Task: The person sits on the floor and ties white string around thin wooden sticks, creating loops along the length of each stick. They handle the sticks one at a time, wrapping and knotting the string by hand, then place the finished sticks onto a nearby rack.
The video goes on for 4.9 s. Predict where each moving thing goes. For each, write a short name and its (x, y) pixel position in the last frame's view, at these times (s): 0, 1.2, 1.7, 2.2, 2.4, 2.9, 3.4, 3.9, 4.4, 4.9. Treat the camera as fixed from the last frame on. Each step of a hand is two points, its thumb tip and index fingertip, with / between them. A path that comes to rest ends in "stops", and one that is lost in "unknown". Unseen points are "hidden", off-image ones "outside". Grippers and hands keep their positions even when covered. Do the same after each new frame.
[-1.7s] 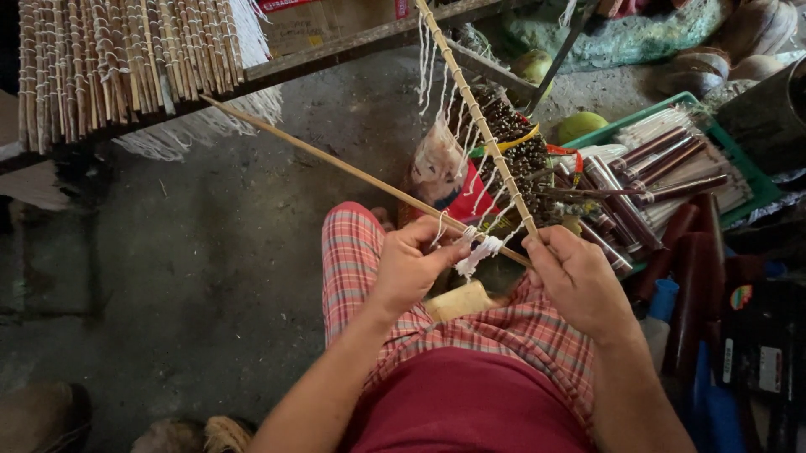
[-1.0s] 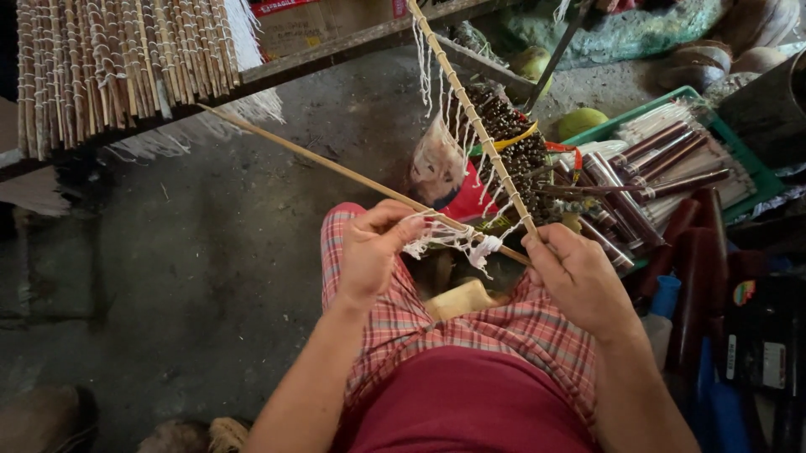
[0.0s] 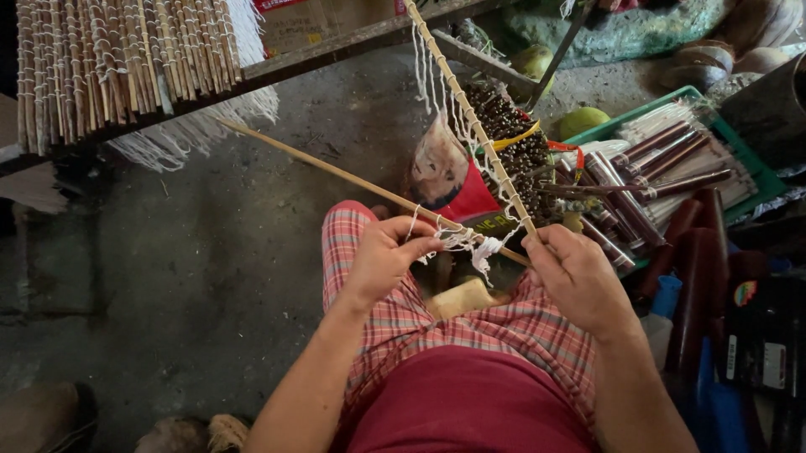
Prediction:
wooden stick with spaced white string loops: (471, 116) (468, 118) (458, 120) (450, 122) (445, 123) (458, 119) (445, 120) (455, 116) (446, 120) (429, 113)
wooden stick with a bunch of white strings: (373, 190) (372, 189) (372, 194) (358, 193) (356, 197) (373, 191) (363, 196) (372, 192) (376, 203) (374, 200)
single white string loop: (416, 224) (421, 218) (416, 223) (419, 232) (422, 234) (430, 227) (425, 228) (423, 226) (349, 211) (266, 228)
left hand: (446, 244)/(444, 233) (415, 228)/(421, 228) (427, 229)/(419, 234) (448, 250)/(431, 261) (454, 255)/(441, 258) (425, 219)/(433, 255) (462, 240)/(427, 259) (431, 226)/(431, 230) (323, 190)/(336, 193) (218, 219)/(229, 220)
right hand: (528, 247)/(522, 252) (527, 250)/(523, 255) (523, 250)/(518, 256) (516, 250)/(511, 257) (513, 251)/(510, 256) (520, 247)/(518, 253) (516, 252)/(513, 252) (522, 252)/(517, 253) (526, 243)/(524, 245) (523, 222)/(521, 226)

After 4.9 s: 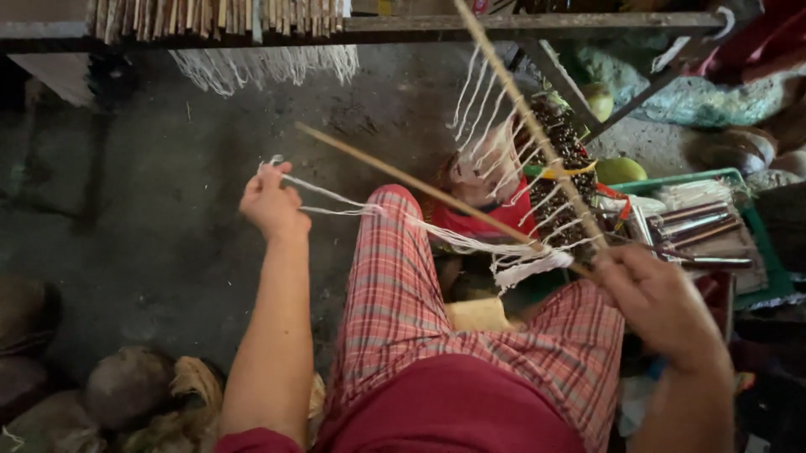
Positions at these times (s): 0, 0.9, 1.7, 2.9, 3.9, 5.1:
wooden stick with spaced white string loops: (534, 128) hidden outside (728, 137) (769, 220) (749, 229)
wooden stick with a bunch of white strings: (443, 198) hidden outside (579, 4) stops
single white string loop: (315, 191) (415, 184) (418, 182) (476, 236) (530, 285) (514, 276)
left hand: (271, 168)/(282, 172) (417, 184)/(411, 197) (419, 183)/(415, 192) (472, 232)/(481, 233) (543, 296)/(547, 298) (530, 283)/(528, 281)
right hand: (600, 266)/(592, 269) outside outside (634, 194)/(634, 203) (578, 234)/(581, 236) (572, 239)/(577, 239)

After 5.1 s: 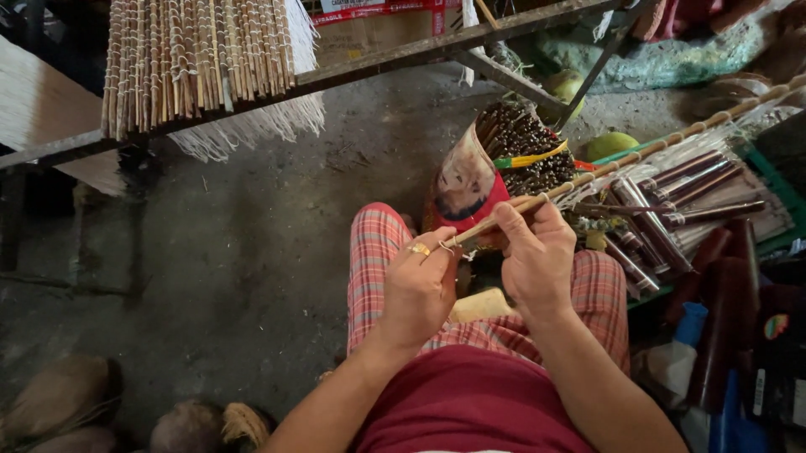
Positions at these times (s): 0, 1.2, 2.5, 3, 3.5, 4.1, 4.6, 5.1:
wooden stick with spaced white string loops: (630, 159) (622, 154) (584, 154) (576, 153) (572, 146) (513, 95) (447, 76) (458, 47)
single white string loop: (447, 247) (463, 254) (480, 234) (473, 238) (477, 230) hidden hidden hidden
left hand: (461, 249)/(461, 248) (458, 252)/(454, 241) (446, 231)/(457, 222) (441, 232)/(453, 225) (427, 224)/(440, 216) (347, 197)/(365, 188) (323, 197)/(328, 196) (369, 188)/(383, 188)
right hand: (498, 206)/(506, 205) (499, 205)/(503, 206) (491, 213)/(487, 229) (479, 221)/(478, 236) (492, 218)/(488, 227) (464, 271)/(470, 266) (422, 239)/(418, 231) (382, 178)/(379, 198)

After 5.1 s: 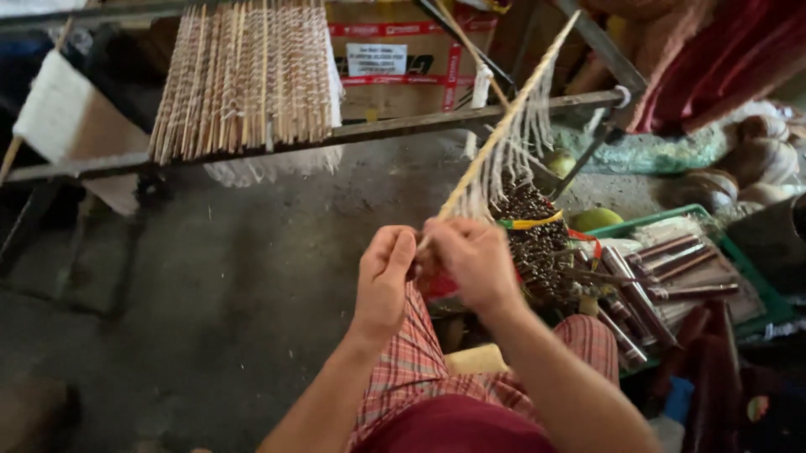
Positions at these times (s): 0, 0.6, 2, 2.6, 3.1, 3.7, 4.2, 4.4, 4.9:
wooden stick with spaced white string loops: (501, 128) outside (289, 50) (298, 58) (298, 48) (319, 41) (364, 101) stops
left hand: (407, 236)/(418, 237) (408, 253)/(393, 252) (401, 247)/(387, 253) (404, 249)/(389, 254) (402, 247)/(389, 254) (401, 249)/(393, 254) (413, 260)/(395, 259) (414, 257)/(394, 250) (413, 257)/(394, 247)
right hand: (422, 228)/(417, 246) (427, 18)/(425, 29) (326, 108)/(343, 112) (332, 112)/(331, 116) (327, 120)/(332, 112) (341, 117)/(338, 115) (459, 296)/(460, 286) (515, 295)/(516, 287) (543, 277)/(550, 269)

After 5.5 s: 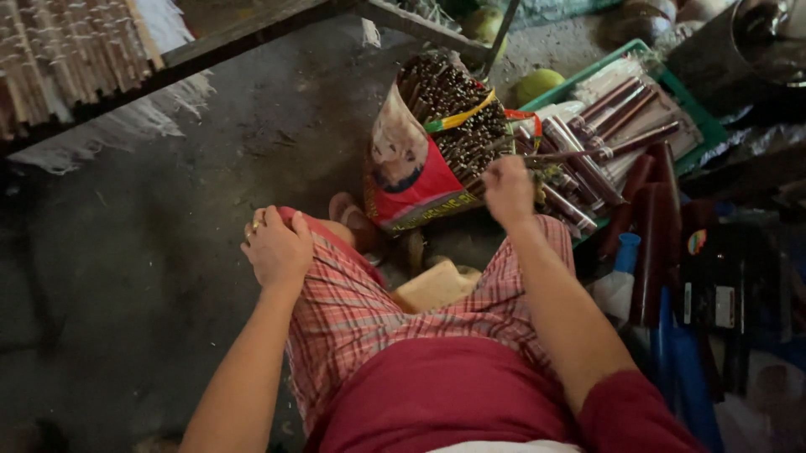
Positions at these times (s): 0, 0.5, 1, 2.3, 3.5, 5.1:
wooden stick with a bunch of white strings: outside outside outside hidden (432, 169) (392, 155)
bare brown wooden stick: (535, 159) (664, 162) (527, 224) hidden hidden hidden
left hand: (299, 215)/(273, 211) (390, 234)/(378, 208) (369, 286)/(377, 288) (321, 211)/(306, 206) (305, 312)/(308, 309) unknown
right hand: (486, 171)/(494, 168) outside (710, 140)/(719, 139) outside (481, 194)/(462, 202) (555, 171)/(541, 185)

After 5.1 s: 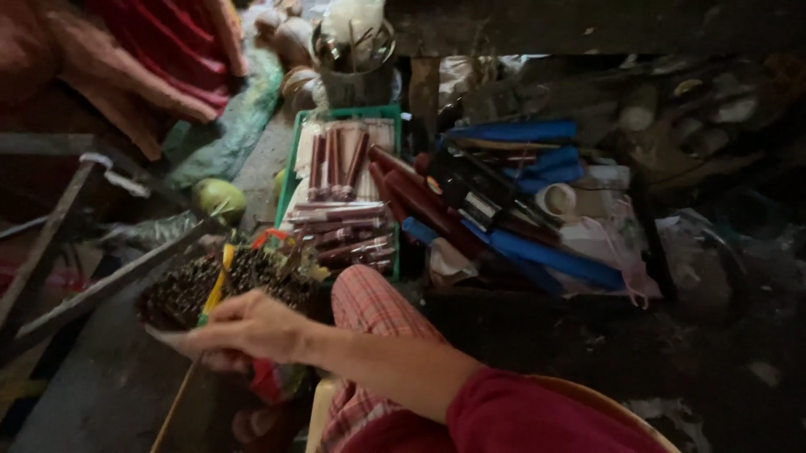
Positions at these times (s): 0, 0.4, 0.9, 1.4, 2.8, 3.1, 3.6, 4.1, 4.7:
wooden stick with a bunch of white strings: (183, 384) outside outside outside outside outside outside outside outside
right hand: (194, 340)/(208, 349) (201, 325)/(205, 325) (188, 427)/(183, 429) (177, 432)/(182, 443) outside outside outside (181, 421)/(183, 429) (211, 416)/(210, 432)

